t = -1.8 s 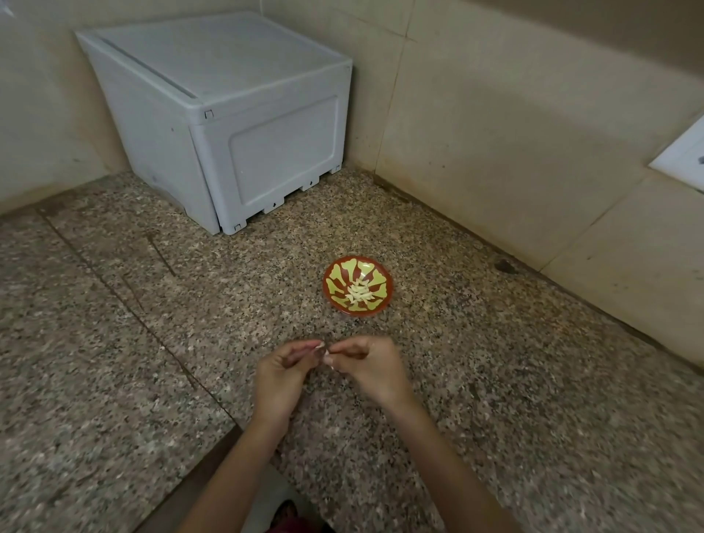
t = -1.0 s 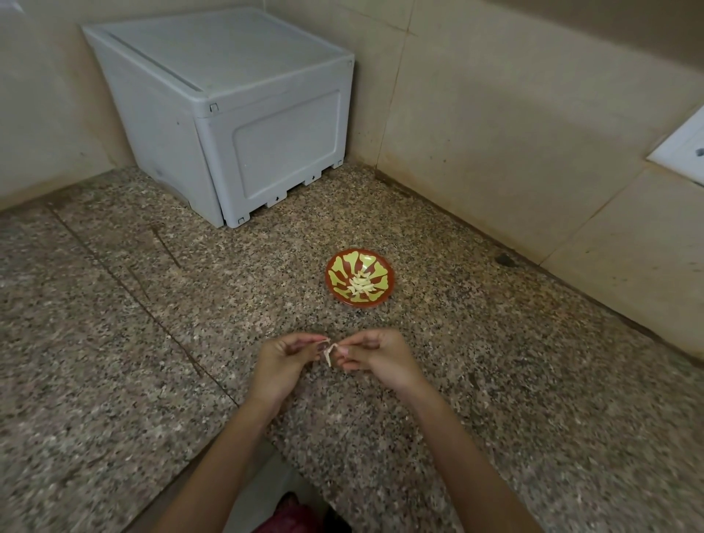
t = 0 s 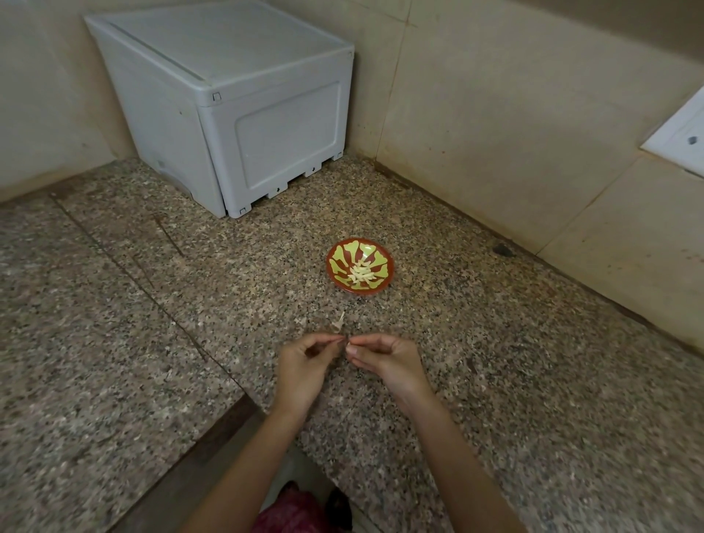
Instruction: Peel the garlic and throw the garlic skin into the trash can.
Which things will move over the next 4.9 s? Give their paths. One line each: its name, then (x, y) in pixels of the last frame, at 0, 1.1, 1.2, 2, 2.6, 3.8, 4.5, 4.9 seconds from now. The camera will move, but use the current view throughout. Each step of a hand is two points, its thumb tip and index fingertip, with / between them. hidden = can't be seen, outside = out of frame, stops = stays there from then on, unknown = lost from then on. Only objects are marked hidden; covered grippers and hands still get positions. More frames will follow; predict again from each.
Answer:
small garlic clove: (348, 344) hidden hidden hidden (364, 355) (363, 358) (367, 354) (361, 348)
left hand: (339, 343)/(344, 336) (329, 367)/(335, 349) (330, 366)/(335, 349) (329, 366)/(332, 349) (354, 357)/(359, 349) (353, 352)/(359, 350) (357, 352)/(367, 346) (347, 348)/(353, 339)
right hand: (349, 354)/(350, 342) (374, 357)/(368, 357) (372, 354)/(368, 354) (377, 365)/(360, 344) (368, 361)/(364, 354) (378, 361)/(371, 351) (375, 359)/(371, 353) (366, 359)/(365, 349)

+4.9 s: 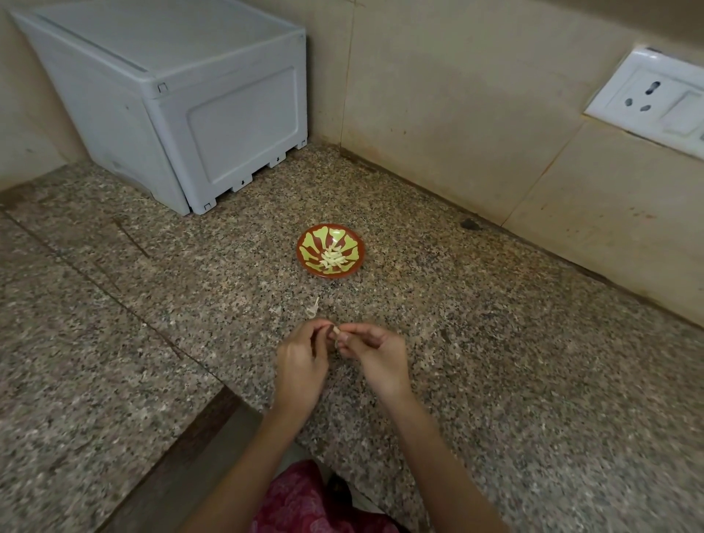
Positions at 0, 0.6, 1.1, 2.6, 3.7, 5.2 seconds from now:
small garlic clove: (336, 330) (343, 327) (339, 327) (351, 328) (356, 336) (351, 331)
left hand: (321, 331)/(327, 321) (328, 334)/(331, 319) (325, 333)/(332, 319) (337, 340)/(343, 327) (338, 340)/(346, 329) (342, 335)/(349, 327)
right hand: (342, 340)/(339, 330) (347, 333)/(347, 320) (344, 332)/(344, 323) (352, 333)/(351, 325) (360, 341)/(358, 332) (359, 336)/(355, 329)

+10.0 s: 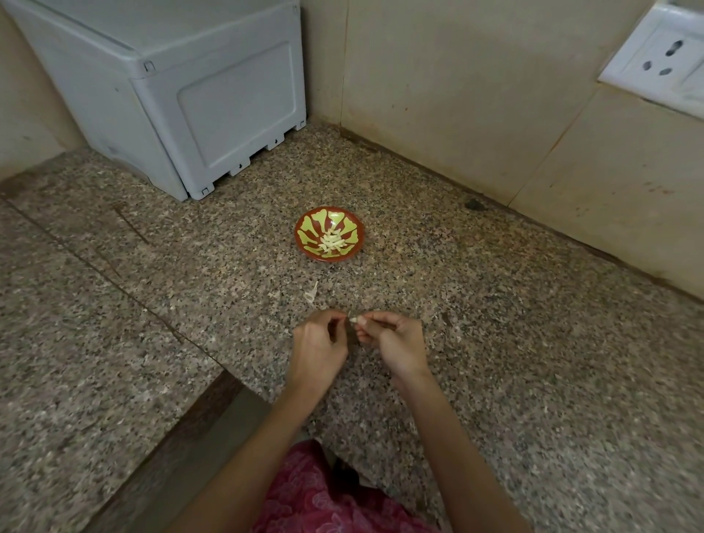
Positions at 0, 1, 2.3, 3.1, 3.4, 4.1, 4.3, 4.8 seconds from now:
small garlic clove: (353, 320) (357, 317) (349, 313) (344, 307) (366, 285) stops
left hand: (338, 323)/(344, 315) (347, 327)/(350, 307) (338, 319)/(344, 310) (334, 314)/(342, 303) (325, 313)/(334, 300) (297, 330)/(305, 307) (299, 335)/(307, 311) (307, 342)/(318, 327)
right hand: (360, 323)/(358, 318) (363, 323)/(363, 313) (364, 305)/(358, 302) (349, 309)/(343, 298) (371, 288)/(367, 280) (352, 350)/(323, 317) (380, 359)/(329, 334) (393, 359)/(369, 348)

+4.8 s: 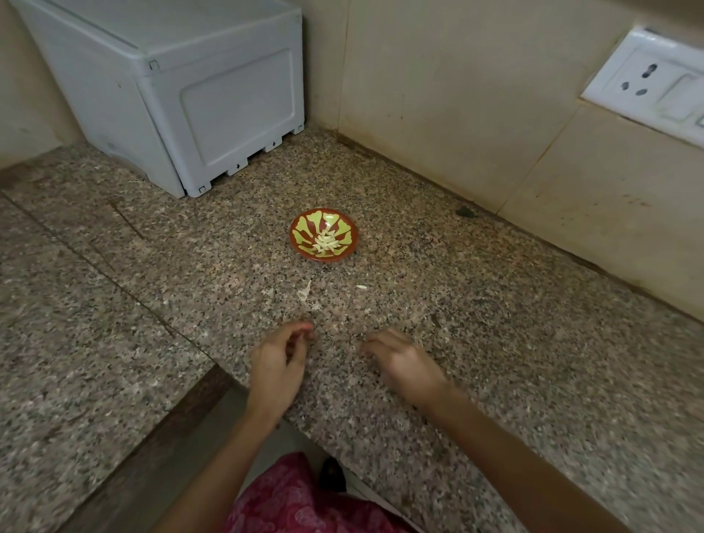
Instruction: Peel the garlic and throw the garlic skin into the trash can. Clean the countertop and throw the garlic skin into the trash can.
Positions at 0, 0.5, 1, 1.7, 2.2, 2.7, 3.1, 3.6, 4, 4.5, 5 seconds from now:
papery garlic skin pieces: hidden (391, 323) (374, 310) outside outside outside hidden hidden hidden hidden hidden
left hand: (299, 338)/(311, 324) (348, 333)/(343, 315) (307, 329)/(312, 326) outside outside outside outside outside outside outside (128, 453)/(141, 449)
right hand: (383, 358)/(360, 346) (393, 330)/(392, 317) (373, 319)/(370, 306) outside outside outside outside outside outside outside (220, 406)/(201, 404)

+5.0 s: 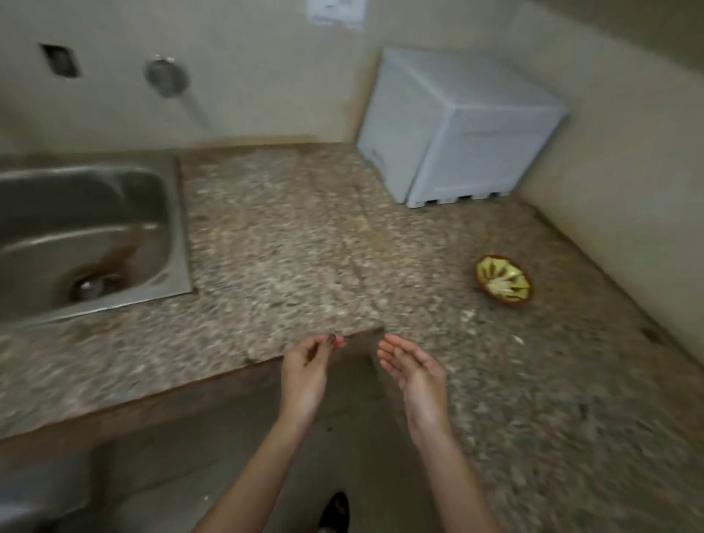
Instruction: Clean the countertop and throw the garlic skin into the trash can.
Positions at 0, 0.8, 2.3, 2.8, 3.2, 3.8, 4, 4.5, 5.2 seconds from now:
small garlic clove: hidden hidden hidden hidden (485, 322) (505, 354) (505, 353) stops
left hand: (330, 341)/(342, 343) (478, 318)/(478, 304) (476, 319)/(487, 312) (471, 315)/(473, 311) (460, 316)/(466, 311) (452, 326)/(467, 310) (466, 352)/(476, 343) (464, 354)/(474, 346) (496, 350)/(509, 341)
right hand: (394, 352)/(386, 341) (528, 339)/(525, 335) (483, 327)/(480, 324) (480, 321)/(478, 318) (487, 328)/(486, 320) (508, 357)/(503, 352) (510, 372)/(503, 362) (509, 369)/(500, 353) (507, 355)/(506, 350)

